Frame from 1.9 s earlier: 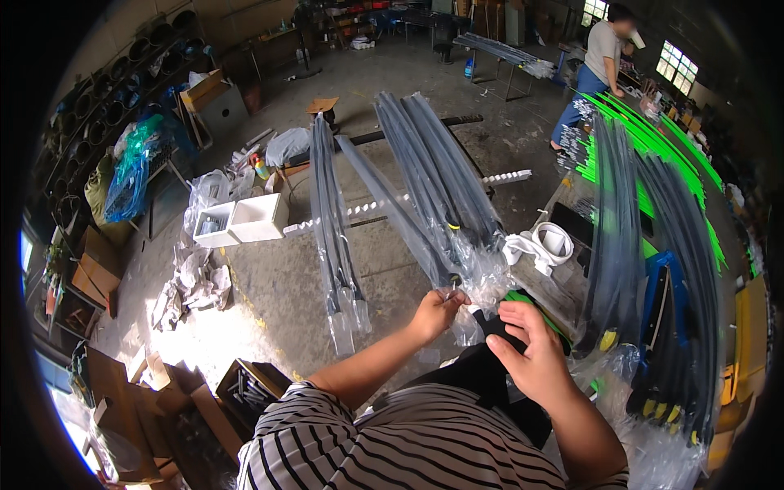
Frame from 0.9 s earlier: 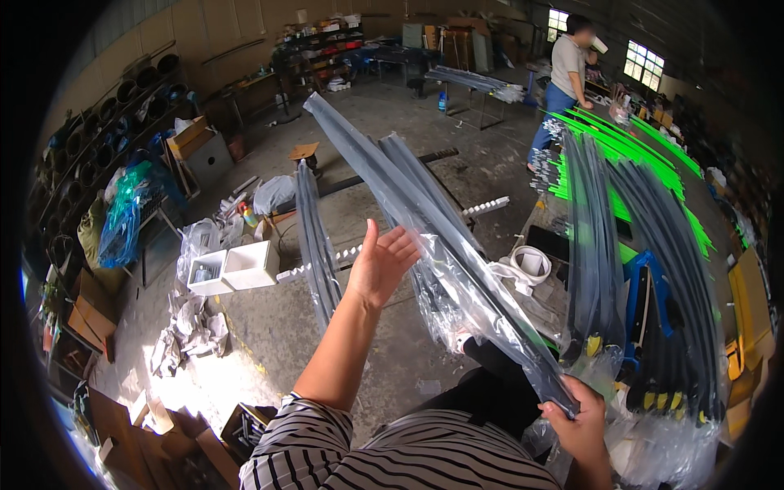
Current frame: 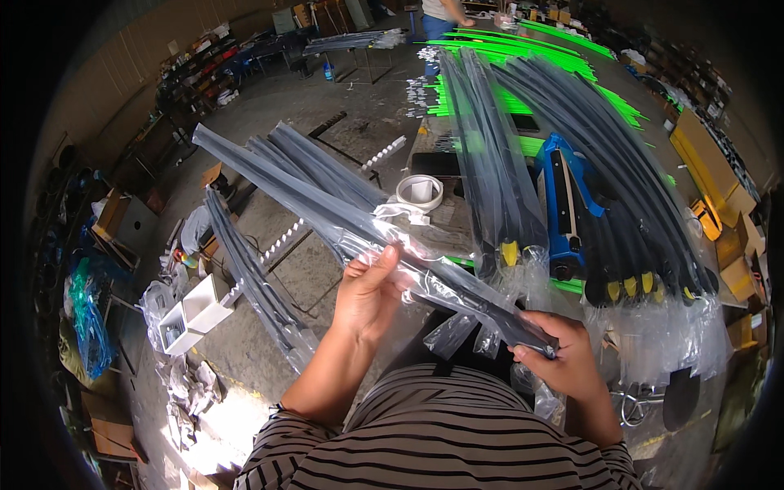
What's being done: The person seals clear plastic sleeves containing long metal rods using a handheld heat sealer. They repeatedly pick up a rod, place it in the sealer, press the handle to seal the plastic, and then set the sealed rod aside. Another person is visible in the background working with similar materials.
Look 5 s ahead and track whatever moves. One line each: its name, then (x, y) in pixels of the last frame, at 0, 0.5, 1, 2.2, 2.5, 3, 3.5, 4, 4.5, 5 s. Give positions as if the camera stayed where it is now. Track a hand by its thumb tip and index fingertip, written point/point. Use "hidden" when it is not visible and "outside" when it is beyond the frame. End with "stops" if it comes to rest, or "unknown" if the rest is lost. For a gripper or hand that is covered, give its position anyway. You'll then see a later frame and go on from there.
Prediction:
long dark rod in clear plastic sleeve: (368, 239) (398, 257) (421, 254) (405, 247) (409, 245) (429, 218) (447, 179) stops
left hand: (393, 250)/(404, 245) (357, 244)/(363, 234) (332, 245)/(335, 233) (315, 247)/(314, 236) (324, 245)/(322, 232) (383, 213)/(384, 210) (450, 179)/(446, 182) (447, 179)/(446, 180) (453, 176)/(452, 177) (451, 177)/(450, 174)
right hand: (518, 354)/(521, 322) (550, 348)/(554, 326) (625, 272)/(602, 267) (619, 254)/(601, 249) (606, 249)/(590, 260) (607, 222)/(605, 239) (625, 201)/(630, 215) (634, 199)/(635, 196) (621, 229)/(613, 206) (607, 245)/(599, 229)

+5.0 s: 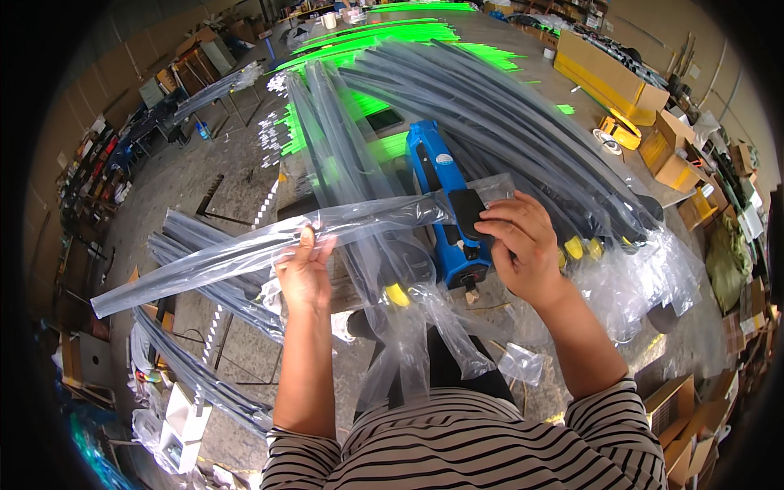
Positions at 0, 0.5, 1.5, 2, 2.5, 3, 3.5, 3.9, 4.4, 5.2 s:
long dark rod in clear plastic sleeve: (304, 235) (307, 235) (266, 277) (314, 198) (371, 173) (372, 183) hidden hidden hidden hidden
left hand: (308, 232)/(307, 228) (307, 232)/(306, 228) (228, 282)/(229, 287) (345, 252)/(367, 240) (358, 295)/(365, 277) (378, 305)/(375, 292) (344, 314)/(354, 293) (340, 327)/(337, 306) (342, 332)/(339, 300) (301, 346)/(309, 362)
right hand: (506, 235)/(488, 226) (495, 239)/(484, 235) (503, 303)/(509, 263) (417, 377)/(409, 307) (416, 263)/(414, 228) (428, 294)/(446, 246) (405, 304)/(402, 279) (429, 317)/(451, 279) (414, 318)/(415, 288) (456, 337)/(452, 348)

